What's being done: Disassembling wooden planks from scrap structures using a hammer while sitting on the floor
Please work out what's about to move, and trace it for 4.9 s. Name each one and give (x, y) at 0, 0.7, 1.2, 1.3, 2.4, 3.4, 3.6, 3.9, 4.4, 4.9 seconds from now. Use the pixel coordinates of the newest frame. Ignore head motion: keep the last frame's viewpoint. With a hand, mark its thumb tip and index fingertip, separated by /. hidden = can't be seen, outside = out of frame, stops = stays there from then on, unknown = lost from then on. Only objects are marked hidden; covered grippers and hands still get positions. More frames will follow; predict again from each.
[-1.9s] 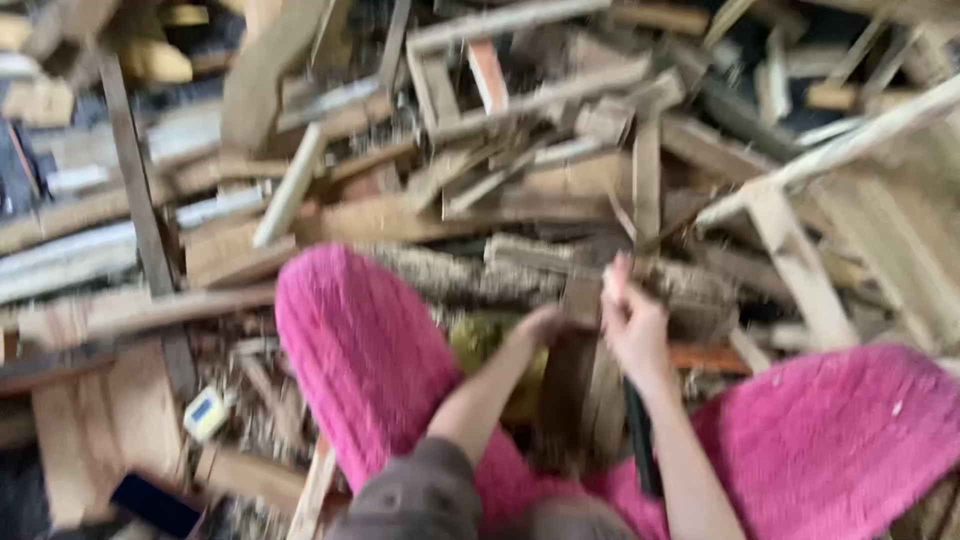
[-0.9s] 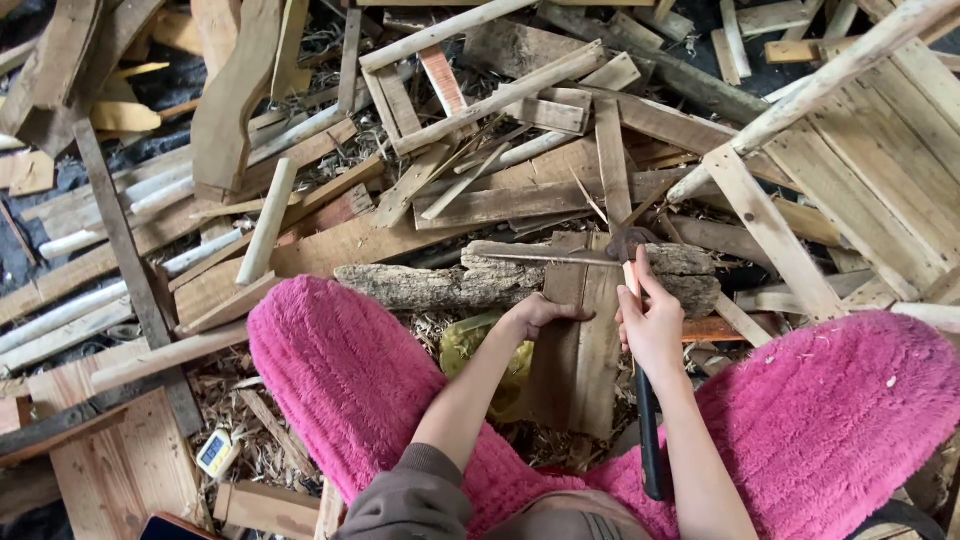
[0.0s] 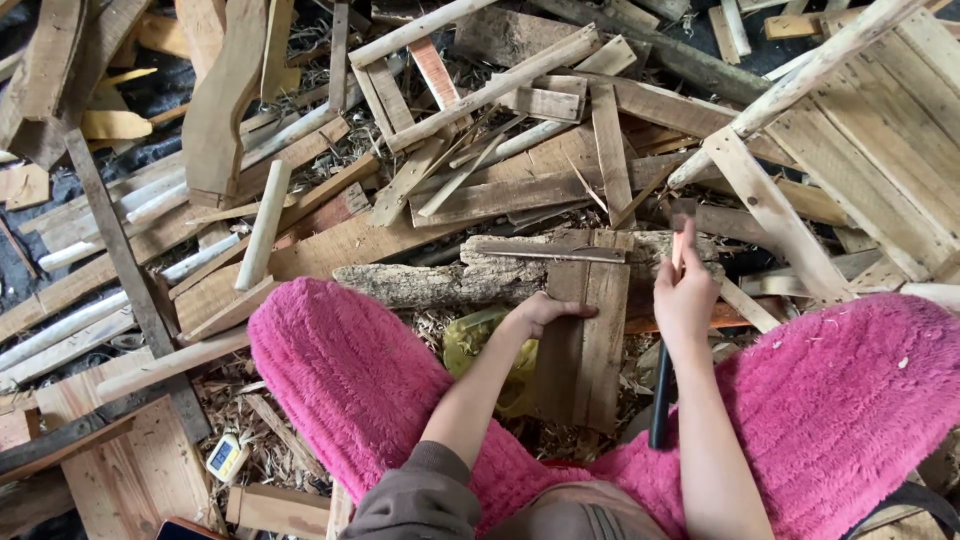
claw hammer with black grip: (672, 307) (668, 288) stops
joined brown planks with thin cross slat: (583, 330) (576, 328) (579, 333) (580, 333) (580, 345) (582, 349) (580, 349) (582, 350) (586, 348) (589, 337)
left hand: (586, 316)/(572, 307) (576, 316)/(563, 306) (570, 321)/(559, 316) (572, 322)/(561, 318) (572, 257)/(574, 249) (560, 260)/(558, 254) (559, 268)/(556, 262) (561, 265)/(559, 261) stops
right hand: (668, 260)/(692, 223) (576, 287)/(608, 290) (569, 293)/(621, 289) (568, 292)/(621, 286) (560, 300)/(616, 288) (567, 301)/(618, 296) (566, 300)/(614, 297) (568, 302)/(617, 297) (573, 305)/(619, 295) (571, 299)/(632, 291)

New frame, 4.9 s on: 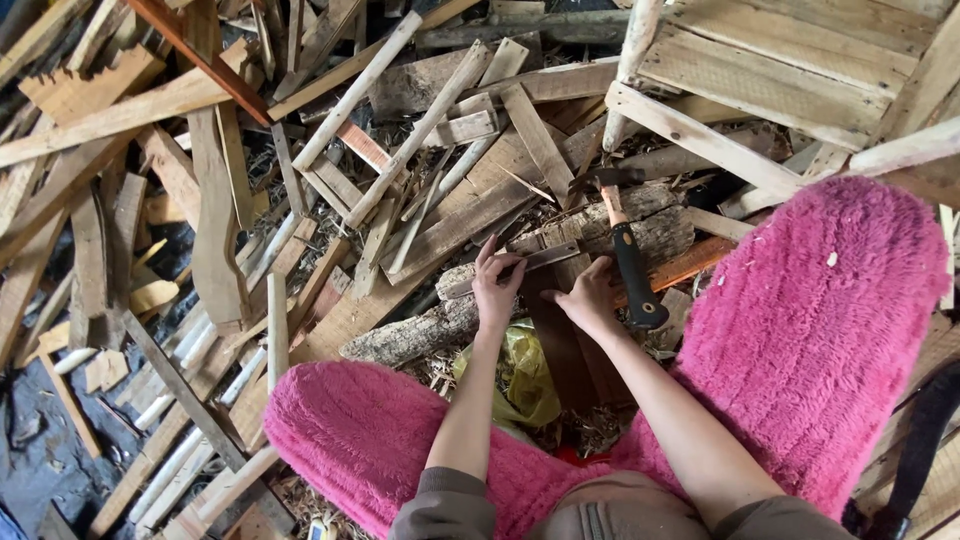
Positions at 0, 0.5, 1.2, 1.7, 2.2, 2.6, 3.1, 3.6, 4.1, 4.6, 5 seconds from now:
claw hammer with black grip: (624, 245) (624, 245) (631, 221) (629, 210) (583, 276) (553, 279) (568, 274) (557, 283) (664, 228) (659, 238) (666, 244)
joined brown planks with thin cross slat: (574, 318) (563, 312) (552, 302) (557, 295) (552, 301) (555, 301) (557, 303) (563, 306) (556, 293) (565, 294) (577, 291)
left hand: (526, 264)/(521, 260) (526, 258)/(519, 257) (526, 249)/(519, 247) (532, 244)/(530, 240) (536, 243)/(529, 241) (533, 242)/(529, 239) (538, 242)/(532, 239) (541, 243)/(535, 241) (535, 239)/(529, 237) (539, 239)/(534, 238) (543, 242)/(540, 238)
right hand: (547, 289)/(606, 258) (541, 283)/(561, 257) (617, 228)/(628, 212) (602, 189)/(608, 181) (544, 268)/(562, 267) (506, 266)/(526, 277) (527, 267)/(542, 270) (504, 268)/(521, 264) (631, 196)/(623, 162) (613, 259)/(634, 222) (578, 304)/(588, 288)

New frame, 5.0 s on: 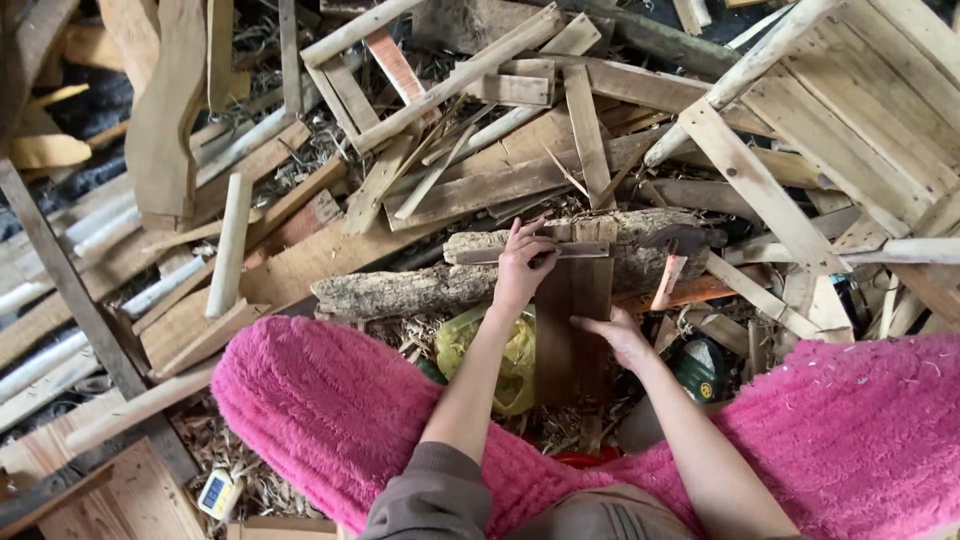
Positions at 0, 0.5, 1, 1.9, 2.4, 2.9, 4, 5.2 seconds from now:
claw hammer with black grip: (667, 285) (667, 285) (667, 285) (667, 285) (667, 285) (667, 285) (672, 289) (594, 294)
joined brown planks with thin cross slat: (573, 309) (574, 320) (577, 326) (588, 323) (591, 319) (593, 314) (601, 311) (589, 297)
left hand: (559, 253)/(558, 249) (560, 246)/(555, 242) (559, 252)/(553, 235) (544, 282)/(531, 237) (544, 288)/(535, 242) (553, 268)/(549, 262) (559, 258)/(553, 258) (562, 247)/(553, 244)
right hand: (567, 322)/(576, 308) (563, 330)/(591, 323) (563, 333)/(573, 316) (595, 324)/(598, 306) (588, 322)/(596, 305) (582, 326)/(602, 315) (644, 287)/(663, 304) (585, 281)/(582, 265)

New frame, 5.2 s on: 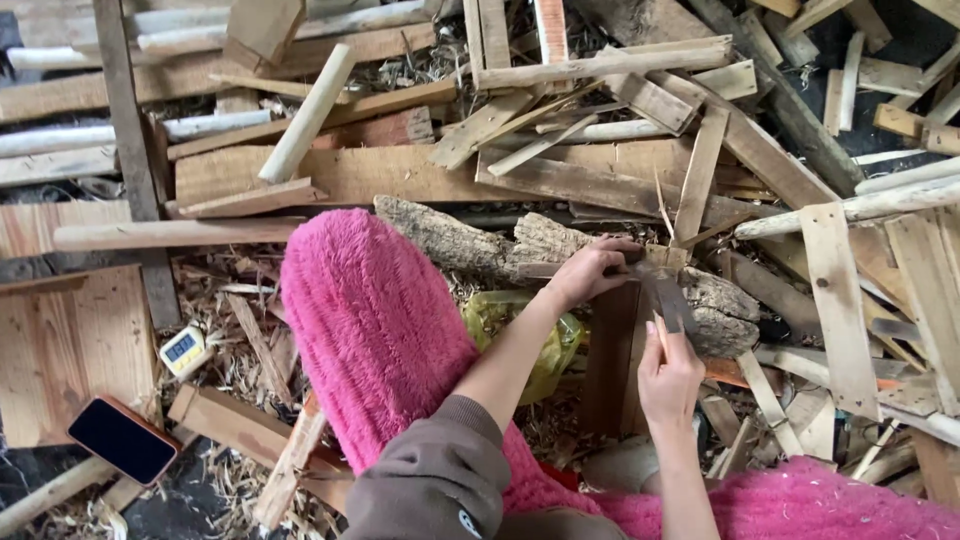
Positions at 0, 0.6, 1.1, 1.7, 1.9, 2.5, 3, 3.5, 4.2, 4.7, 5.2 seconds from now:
claw hammer with black grip: (667, 345) (667, 338) (666, 329) (663, 332) (667, 333) (652, 325) (663, 327) (642, 321) (648, 312) (650, 314) (660, 319)
joined brown planks with thin cross slat: (626, 337) (630, 341) (621, 333) (621, 335) (621, 335) (619, 329) (623, 328) (619, 324) stops
left hand: (626, 280)/(619, 273) (623, 275)/(619, 266) (622, 273)/(619, 267) (618, 266)/(628, 244) (610, 262)/(586, 224) (614, 254)/(594, 228) (609, 248)/(595, 226) (611, 246)/(595, 223) (609, 240)/(595, 219) stops
right hand: (650, 326)/(655, 310) (650, 320)/(649, 306) (649, 306)/(647, 300) (649, 318)/(664, 294) (653, 315)/(668, 286) (637, 312)/(642, 286) (652, 311)/(655, 292) (630, 307)/(628, 284) (636, 298)/(638, 277) (635, 298)/(640, 278) (650, 289)/(660, 259)

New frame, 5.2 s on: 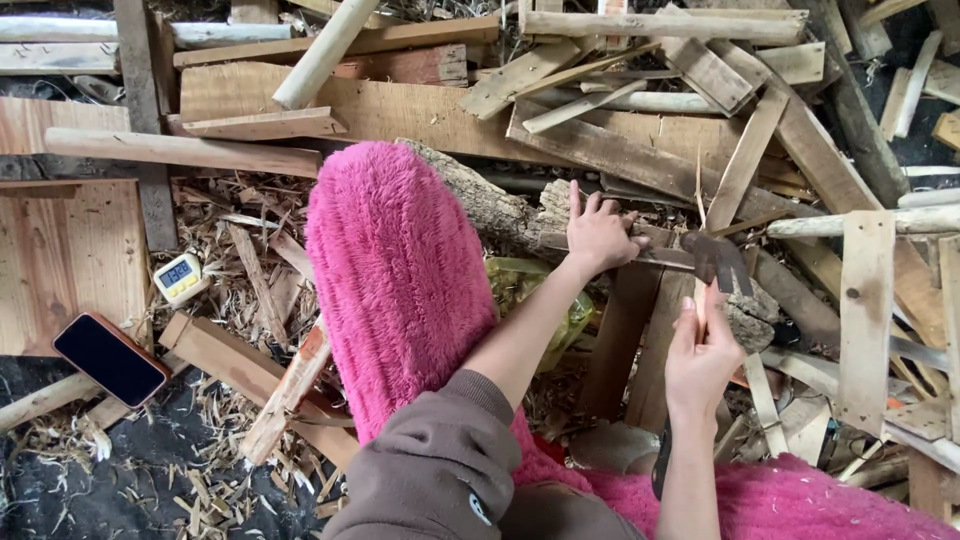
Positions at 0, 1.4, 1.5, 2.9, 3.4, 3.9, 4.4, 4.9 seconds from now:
claw hammer with black grip: (698, 339) (688, 334) (694, 333) (680, 324) (688, 334) (692, 331) (680, 316) (689, 327)
right hand: (690, 305)/(708, 275) (676, 315)/(696, 285) (684, 314)/(705, 284) (663, 302)/(678, 276) (672, 303)/(693, 307) (682, 300)/(685, 305) (669, 293)/(680, 296) (677, 298)/(688, 307)

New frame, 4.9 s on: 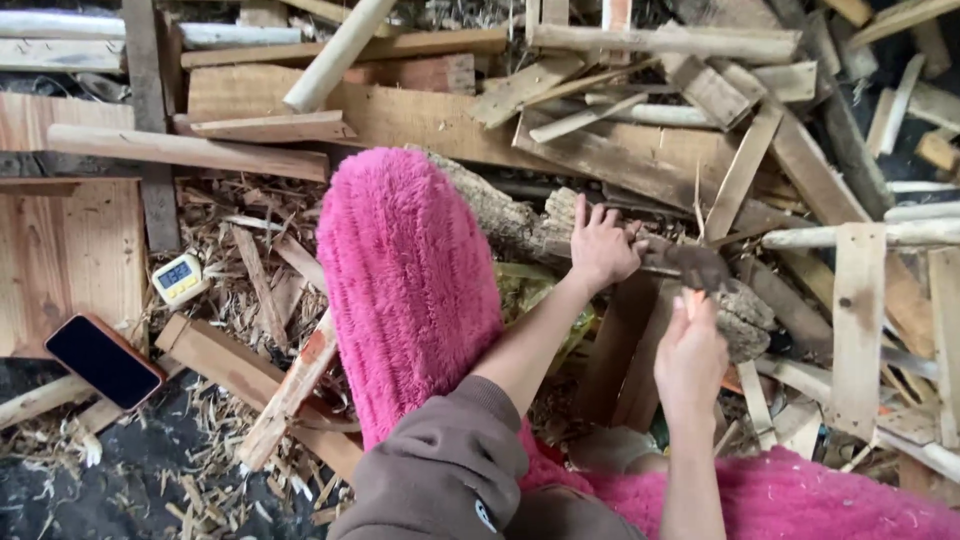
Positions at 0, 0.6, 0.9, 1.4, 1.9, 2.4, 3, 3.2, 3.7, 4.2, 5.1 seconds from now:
claw hammer with black grip: (690, 330) (679, 329) (691, 338) (669, 339) (669, 340) (694, 339) (692, 337) (740, 354) (727, 381) (686, 397) (670, 403)
joined brown planks with thin cross slat: (630, 330) (632, 332) (628, 331) (634, 341) (630, 339) (634, 337) (634, 337) (634, 337) (636, 344) (626, 353) (604, 339)
left hand: (644, 242)/(635, 227) (641, 243)/(633, 229) (641, 240)/(634, 229) (640, 244)/(633, 235) (611, 233)/(598, 216) (611, 233)/(603, 218) (610, 235)/(603, 221) (611, 235)/(603, 222) (618, 241)/(604, 226) (611, 300)/(624, 253) (599, 291)/(608, 259)
right hand: (678, 302)/(688, 311) (670, 301)/(666, 306) (681, 307)/(684, 308) (657, 307)/(662, 315) (655, 316)/(665, 326) (675, 311)/(689, 324) (673, 309)/(676, 309) (726, 310)/(732, 329) (725, 336)/(726, 345) (703, 362)/(719, 349) (691, 371)/(717, 366)

